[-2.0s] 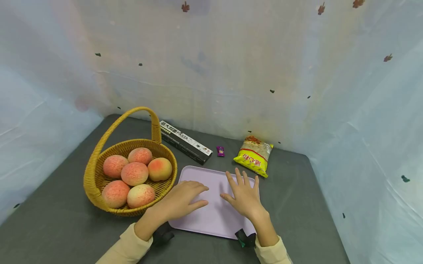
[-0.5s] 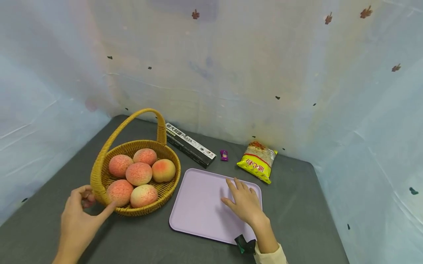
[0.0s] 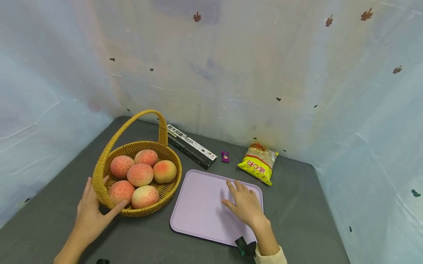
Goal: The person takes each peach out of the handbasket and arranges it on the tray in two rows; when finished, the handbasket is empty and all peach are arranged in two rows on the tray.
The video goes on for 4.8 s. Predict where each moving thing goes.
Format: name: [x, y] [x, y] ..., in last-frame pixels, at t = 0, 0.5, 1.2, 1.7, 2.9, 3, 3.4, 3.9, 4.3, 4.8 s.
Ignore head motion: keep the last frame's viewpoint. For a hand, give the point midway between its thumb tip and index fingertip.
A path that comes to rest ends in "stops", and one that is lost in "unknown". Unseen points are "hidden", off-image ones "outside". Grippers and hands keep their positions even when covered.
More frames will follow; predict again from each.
right hand: [222, 192] [215, 189] [209, 180] [203, 177] [180, 173] [177, 174] [170, 173] [162, 173] [157, 173] [149, 172]

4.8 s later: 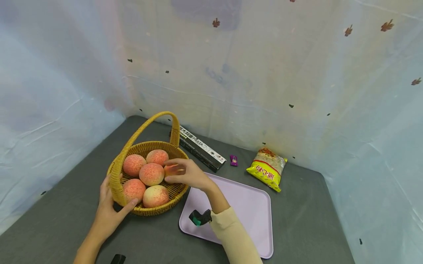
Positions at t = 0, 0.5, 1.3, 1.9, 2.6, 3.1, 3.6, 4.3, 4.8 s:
right hand: [161, 172] [154, 171] [148, 171] [145, 171] [141, 172] stops

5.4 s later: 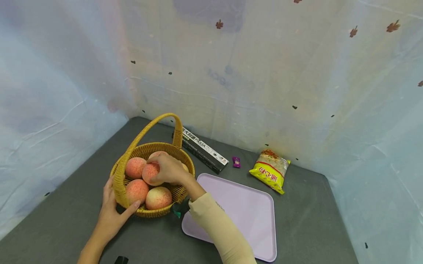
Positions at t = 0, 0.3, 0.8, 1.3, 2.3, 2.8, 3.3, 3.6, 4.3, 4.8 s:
pink speckled peach: [154, 174] [155, 172] [158, 169] [164, 168] [180, 166] [187, 166] [194, 166] [198, 166] [206, 170] [210, 176]
right hand: [144, 173] [146, 172] [150, 167] [155, 165] [172, 163] [180, 162] [187, 162] [191, 163] [198, 167] [202, 173]

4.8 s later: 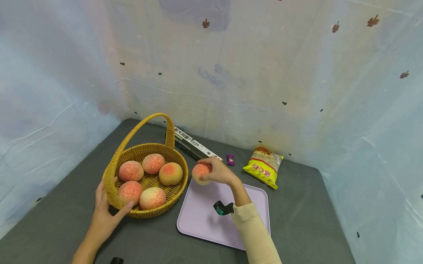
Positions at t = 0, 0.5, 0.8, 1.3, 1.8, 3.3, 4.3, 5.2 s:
right hand: [195, 171] [197, 174] [197, 176] [197, 178] [197, 178] [198, 178] [200, 169] [187, 160]

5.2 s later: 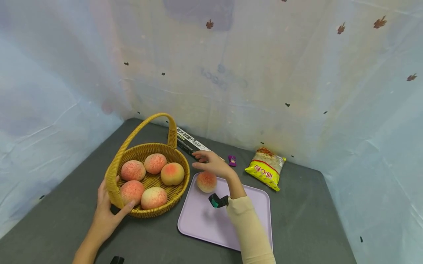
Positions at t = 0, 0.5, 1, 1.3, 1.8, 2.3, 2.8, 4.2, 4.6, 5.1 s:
right hand: [189, 160] [177, 158] [170, 159] [167, 161] [163, 166] [161, 169] [160, 172] [164, 176] [163, 179] [160, 176]

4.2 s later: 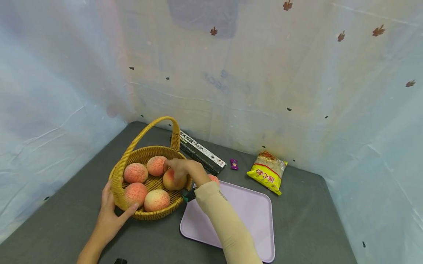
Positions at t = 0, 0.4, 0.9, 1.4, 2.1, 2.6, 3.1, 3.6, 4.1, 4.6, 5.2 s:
yellow peach with red blush: [174, 179] [174, 179] [172, 180] [171, 174] [181, 169] [200, 173] [216, 177] [223, 180] [227, 182] [229, 185] [232, 187]
right hand: [167, 178] [166, 181] [163, 178] [163, 173] [175, 168] [194, 169] [211, 173] [218, 176] [222, 179] [224, 181] [227, 183]

